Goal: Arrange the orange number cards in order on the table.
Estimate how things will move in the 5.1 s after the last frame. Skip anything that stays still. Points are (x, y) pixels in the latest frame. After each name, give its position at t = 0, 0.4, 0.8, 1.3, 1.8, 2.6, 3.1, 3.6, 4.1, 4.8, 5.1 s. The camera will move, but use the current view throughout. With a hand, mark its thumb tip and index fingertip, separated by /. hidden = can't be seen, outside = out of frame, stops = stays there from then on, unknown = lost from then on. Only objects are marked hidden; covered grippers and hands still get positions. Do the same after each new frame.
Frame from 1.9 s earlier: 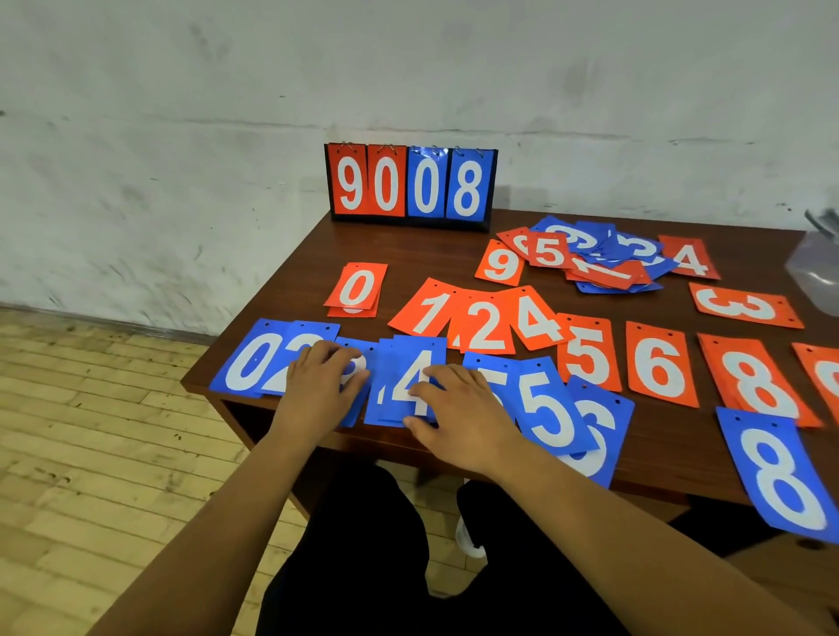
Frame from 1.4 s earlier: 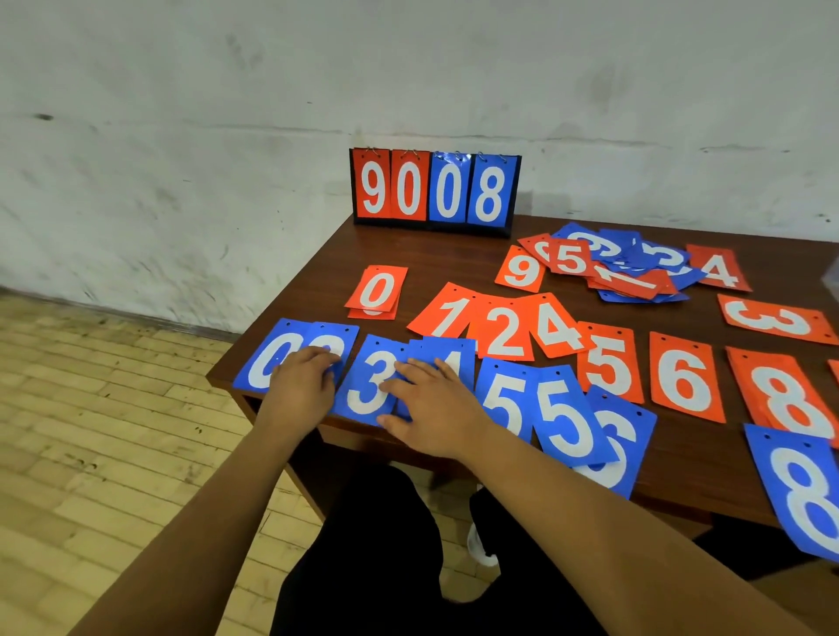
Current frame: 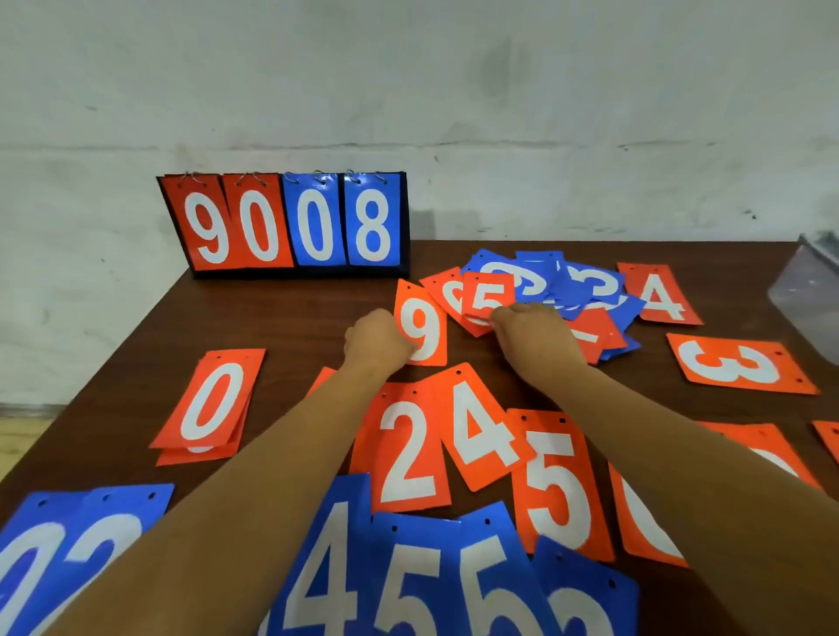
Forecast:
orange 9 card: (421, 324) (401, 311) (440, 352) (476, 380) (521, 407) outside outside outside stops
orange 5 card: (488, 296) (489, 286) (500, 366) (598, 467) (564, 489) stops
orange 3 card: (738, 363) (738, 363) (738, 363) (738, 363) (738, 363) (738, 363) (738, 363) (730, 361) (691, 330) (563, 307) (546, 304)
orange 4 card: (658, 294) (658, 294) (658, 294) (658, 294) (658, 294) (658, 294) (658, 294) (658, 294) (658, 294) (657, 289) (685, 291)
left hand: (415, 340)/(387, 326) (387, 313)/(379, 301) (454, 378)/(446, 349) (461, 382)/(450, 361) (502, 404)/(487, 384) (737, 514)/(731, 482) (817, 550)/(824, 503) (710, 406)/(707, 386) (651, 322)/(642, 322) (568, 310)/(552, 300) (549, 305)/(541, 297)
right hand: (496, 325)/(496, 313) (504, 293)/(499, 271) (486, 425)/(482, 390) (617, 424)/(614, 441) (594, 414)/(602, 420) outside outside (778, 394)/(795, 365) (735, 349)/(725, 336) (652, 301)/(699, 301) (705, 301)/(716, 299)

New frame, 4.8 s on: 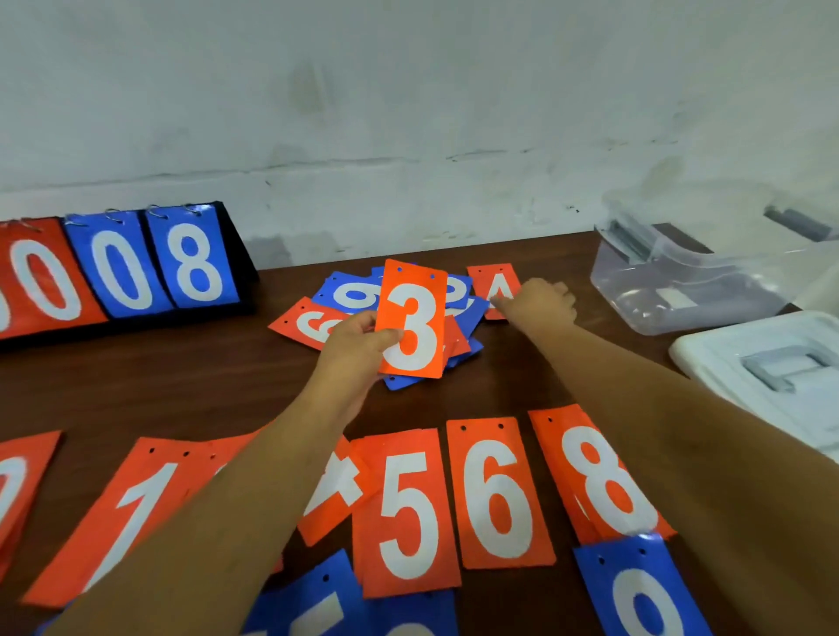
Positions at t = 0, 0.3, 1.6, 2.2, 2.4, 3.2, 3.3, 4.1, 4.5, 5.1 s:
orange 3 card: (412, 320) (393, 320) (211, 513) (171, 522) (135, 523) (260, 429) (311, 403) (377, 439) (303, 479) (296, 515)
orange 4 card: (496, 288) (516, 288) (404, 576) (299, 616) (275, 578) hidden hidden hidden outside (325, 587)
orange 1 card: (121, 522) (121, 522) (121, 522) (121, 522) (126, 519) (149, 505) (142, 504) (118, 498) stops
orange 2 card: (229, 519) (229, 519) (229, 519) (229, 519) (229, 519) (229, 519) (229, 519) (217, 522) (210, 513) (202, 524)
left hand: (405, 326)/(394, 316) (386, 323)/(380, 315) (187, 541)/(186, 520) (141, 530)/(127, 533) (100, 541)/(96, 519) (114, 510)/(135, 503) (102, 522)/(108, 514) (233, 501)/(241, 460) (244, 512)/(253, 463) (295, 485)/(306, 454)
right hand: (495, 301)/(536, 293) (537, 294)/(548, 290) (473, 438)/(459, 459) (376, 453)/(380, 455) (363, 449)/(378, 442) (302, 395)/(303, 391) (346, 377)/(355, 366) (409, 412)/(412, 406) (330, 439)/(334, 448) (432, 444)/(434, 412)

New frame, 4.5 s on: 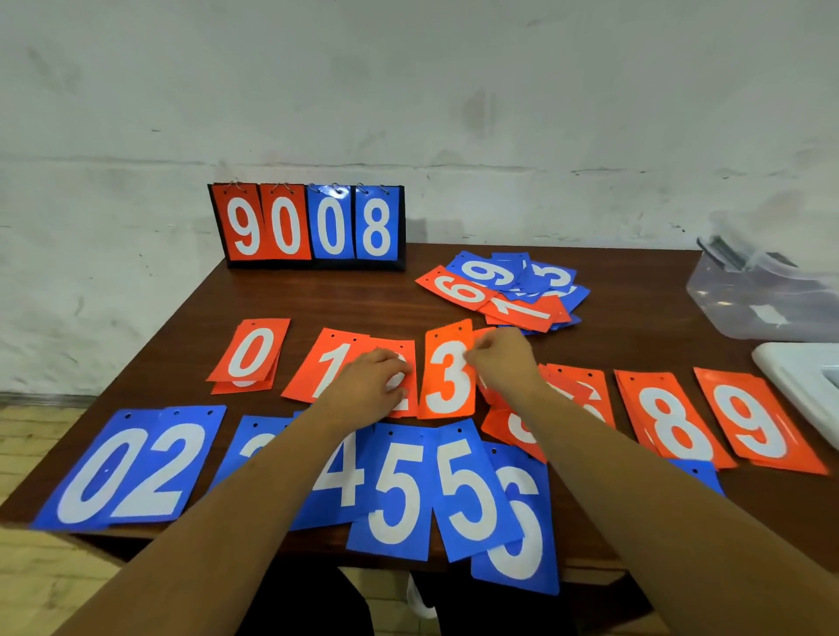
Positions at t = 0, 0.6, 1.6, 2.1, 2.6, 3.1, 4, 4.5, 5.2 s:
orange 5 card: (520, 422) (520, 422) (594, 407) (589, 402) (578, 399) stops
orange 3 card: (448, 371) (445, 389) stops
orange 4 card: (493, 377) (510, 370) (519, 369) (509, 379) stops
orange 6 card: (583, 397) (583, 397) (605, 377) (624, 390) (633, 385) (628, 379) stops
orange 8 card: (673, 420) (673, 420) (673, 420) (685, 400) (697, 417) stops
blue 8 card: (699, 477) (699, 477) (699, 477) (699, 477) (699, 477) (765, 543) (658, 494) stops
left hand: (406, 386)/(410, 360) (445, 372)/(452, 357) (539, 392)/(547, 369) (566, 415)/(576, 390) (658, 442)/(670, 413) (700, 538)/(709, 498) (549, 421)/(546, 396) (460, 305)/(456, 284) (441, 270)/(445, 269)
right hand: (469, 350)/(470, 357) (540, 368)/(542, 350) (603, 377)/(596, 351) (651, 396)/(645, 371) (742, 414)/(738, 397) (721, 417)/(714, 400) (631, 412)/(630, 397) (519, 321)/(533, 301) (531, 325)/(523, 317)

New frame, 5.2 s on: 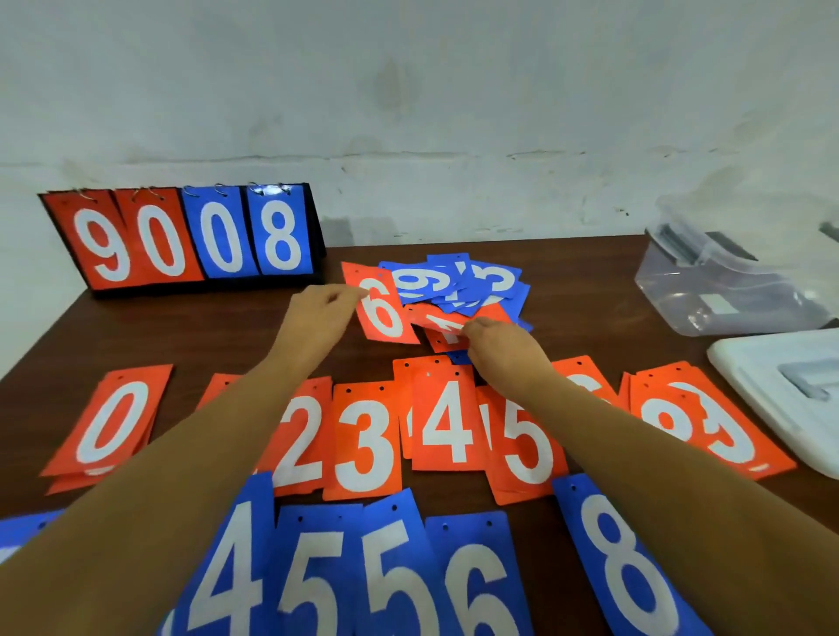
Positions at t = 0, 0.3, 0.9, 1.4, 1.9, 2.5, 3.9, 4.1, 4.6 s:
orange 6 card: (380, 304) (362, 314) (375, 342) (321, 399) (398, 421) (587, 375) (582, 396) stops
orange 1 card: (446, 324) (445, 323) (406, 390) (438, 390) (412, 456) (456, 429) (196, 412) (215, 420) (223, 424)
left hand: (357, 290)/(364, 286) (340, 314)/(345, 298) (370, 367)/(370, 350) (279, 408)/(291, 395) (387, 445)/(372, 413) (428, 413)/(410, 385) (160, 401)/(159, 387) (180, 409)/(186, 399) (249, 372)/(250, 371)
right hand: (473, 344)/(463, 333) (474, 315)/(476, 321) (415, 392)/(429, 352) (453, 362)/(459, 366) (417, 423)/(427, 427) (627, 381)/(631, 377) (284, 454)/(283, 415) (302, 460)/(303, 419) (345, 399)/(350, 366)

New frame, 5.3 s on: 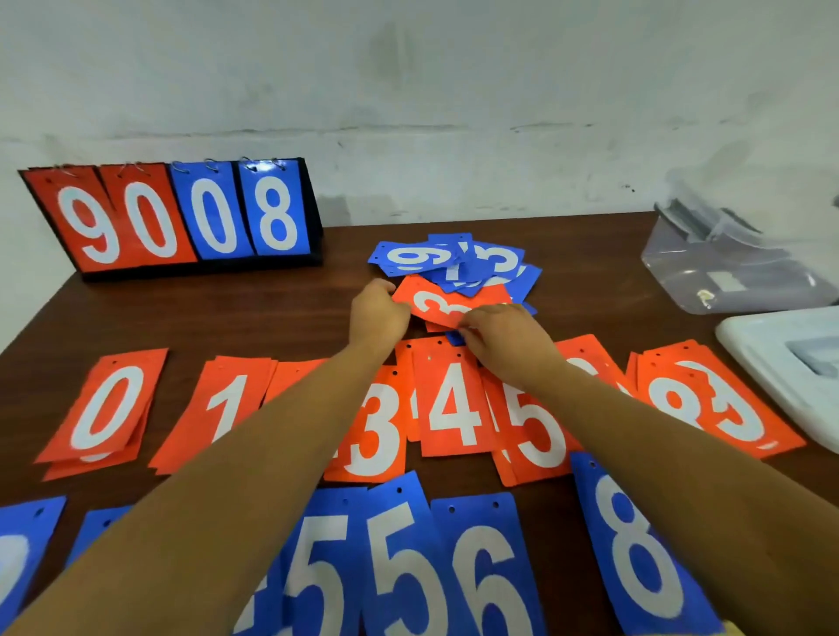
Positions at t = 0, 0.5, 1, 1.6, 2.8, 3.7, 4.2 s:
orange 6 card: (589, 371) (589, 371) (589, 371) (589, 371) (589, 371) (589, 371) (586, 388)
orange 3 card: (438, 303) (399, 277) (445, 297) (365, 403) (356, 391) (381, 416) (381, 416)
orange 7 card: hidden (402, 312) (384, 352) (319, 434) (453, 394) (565, 424) (701, 412)
left hand: (401, 301)/(392, 289) (349, 256)/(356, 262) (359, 318)/(352, 303) (342, 400)/(337, 372) (331, 391)/(324, 374) (523, 388)/(503, 380) (585, 430)/(597, 402)
right hand: (464, 326)/(460, 322) (449, 270)/(457, 278) (456, 308)/(463, 307) (368, 417)/(390, 396) (483, 347)/(472, 352) (574, 376)/(569, 365) (715, 397)/(704, 394)

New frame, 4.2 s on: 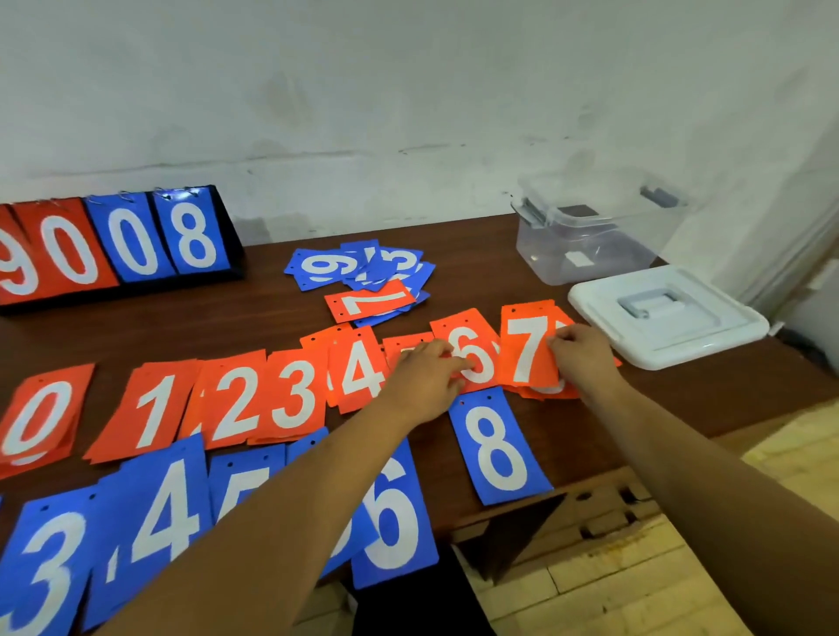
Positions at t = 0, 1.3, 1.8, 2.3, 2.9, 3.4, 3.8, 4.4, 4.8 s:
orange 6 card: (469, 350) (450, 342) (446, 342) (448, 352) stops
orange 7 card: (530, 345) (551, 339) (535, 332) (441, 292) stops
orange 7 card: (370, 302) (370, 302) (370, 302) (364, 301) (364, 305) (379, 274) (337, 300) (343, 313) (347, 312)
blue 2 card: hidden hidden hidden hidden (409, 272) (405, 282) (403, 288) (412, 295) (418, 296)
orange 8 card: (564, 361) (615, 351) (622, 350) (605, 338) stops
left hand: (463, 378)/(473, 357) (481, 371)/(492, 354) (479, 372)/(489, 356) (403, 316)/(407, 302) (329, 284)/(326, 260) (356, 263)/(358, 258) (319, 286)/(318, 279) (325, 294)/(323, 290) (329, 294)/(326, 292)
right hand: (554, 339)/(550, 340) (565, 330)/(560, 325) (547, 324)/(555, 322) (472, 290)/(479, 287) (380, 303)/(386, 298) (394, 250)/(391, 256) (401, 296)/(441, 283) (401, 294)/(436, 284) (408, 301)/(425, 277)

